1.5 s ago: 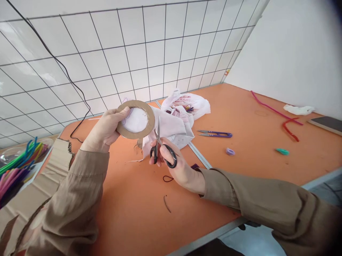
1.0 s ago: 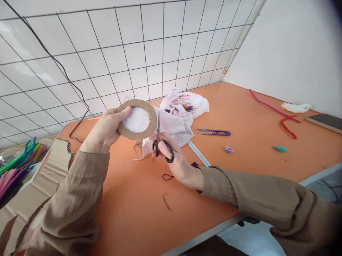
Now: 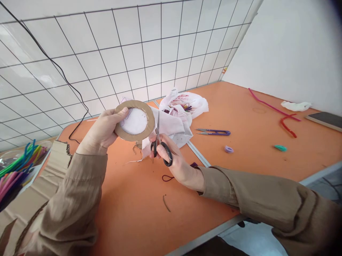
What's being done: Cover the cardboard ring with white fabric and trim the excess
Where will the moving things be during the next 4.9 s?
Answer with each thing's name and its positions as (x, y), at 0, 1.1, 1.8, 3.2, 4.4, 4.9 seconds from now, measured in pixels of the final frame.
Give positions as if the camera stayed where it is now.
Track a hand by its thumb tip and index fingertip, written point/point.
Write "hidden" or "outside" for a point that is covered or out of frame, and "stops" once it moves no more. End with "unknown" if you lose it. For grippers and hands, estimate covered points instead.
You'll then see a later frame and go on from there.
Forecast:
right hand: (155, 143)/(155, 143) (155, 145)/(156, 146) (158, 152)/(155, 152) (150, 149)/(153, 146) (153, 149)/(154, 147) (153, 150)/(157, 149)

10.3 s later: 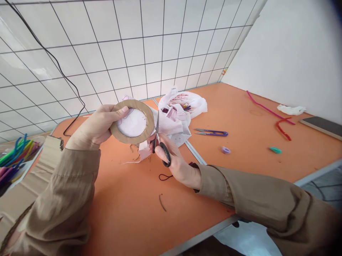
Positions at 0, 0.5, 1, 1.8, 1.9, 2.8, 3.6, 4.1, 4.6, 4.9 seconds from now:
right hand: (152, 145)/(154, 148) (150, 148)/(151, 145) (152, 146)/(153, 147) (154, 147)/(155, 148) (154, 146)/(156, 148) (152, 146)/(156, 149) (151, 151)/(153, 152) (154, 151)/(150, 152) (150, 152)/(150, 152) (145, 144)/(150, 147)

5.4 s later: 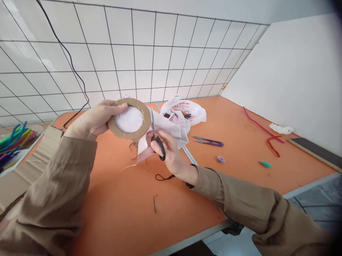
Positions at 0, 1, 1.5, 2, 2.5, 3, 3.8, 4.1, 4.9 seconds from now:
cardboard ring with white fabric: (129, 119) (132, 119) (133, 121) (132, 121) (133, 123) (131, 123) (129, 124) (129, 126) (125, 130)
black-handled scissors: (155, 137) (156, 136) (157, 135) (157, 136) (158, 136) (157, 138) (156, 139) (155, 139) (153, 145)
left hand: (131, 104)/(131, 110) (136, 106)/(135, 111) (136, 108)/(137, 112) (134, 108)/(134, 113) (136, 110)/(135, 114) (133, 110)/(133, 115) (131, 113)/(130, 118) (132, 114)/(130, 121) (129, 117)/(133, 120)
right hand: (148, 140)/(152, 145) (148, 140)/(152, 143) (151, 137)/(155, 144) (153, 137)/(153, 144) (152, 138)/(159, 146) (151, 140)/(154, 147) (150, 144)/(154, 149) (150, 143)/(155, 151) (148, 150)/(155, 155)

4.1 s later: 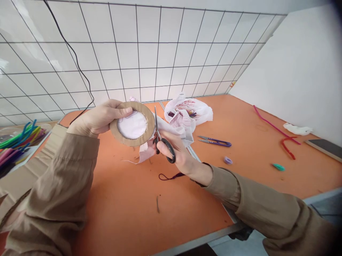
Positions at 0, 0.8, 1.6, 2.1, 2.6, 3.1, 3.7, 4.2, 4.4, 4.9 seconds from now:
cardboard ring with white fabric: (133, 124) (129, 128) (127, 131) (130, 130) (128, 131) (129, 132) (129, 134) stops
black-handled scissors: (159, 137) (157, 143) (156, 144) (157, 142) (156, 143) (158, 145) (155, 144) stops
left hand: (136, 112)/(133, 118) (132, 115)/(137, 118) (131, 117)/(133, 122) (134, 118)/(135, 124) (132, 120)/(134, 126) (132, 120)/(137, 125) (132, 123)/(141, 127) (133, 124)/(139, 127) stops
right hand: (154, 141)/(159, 149) (151, 147)/(159, 153) (149, 151)/(154, 155) (152, 148)/(158, 153) (155, 150)/(153, 154) (152, 151)/(156, 155) (155, 154)/(154, 156) (155, 154)/(152, 155) (154, 154)/(153, 157) (152, 155)/(152, 155)

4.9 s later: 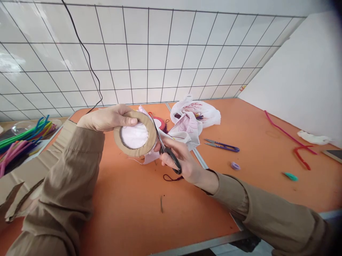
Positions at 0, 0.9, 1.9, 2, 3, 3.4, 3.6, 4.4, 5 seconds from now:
cardboard ring with white fabric: (135, 134) (135, 135) (134, 137) (135, 137) (135, 140) (134, 140) (134, 140) (134, 142) (134, 144)
left hand: (141, 125)/(146, 128) (139, 124)/(144, 128) (140, 129)/(146, 132) (140, 129)/(147, 132) (141, 131)/(149, 137) (142, 132)/(149, 139) (142, 132)/(148, 138) (142, 135)/(149, 140) (142, 137)/(150, 143)
right hand: (160, 154)/(159, 155) (157, 155)/(161, 155) (160, 158)/(160, 159) (161, 158)/(160, 159) (160, 159)/(162, 161) (156, 158)/(166, 160) (157, 159)/(164, 159) (156, 160)/(164, 160) (155, 160)/(166, 162)

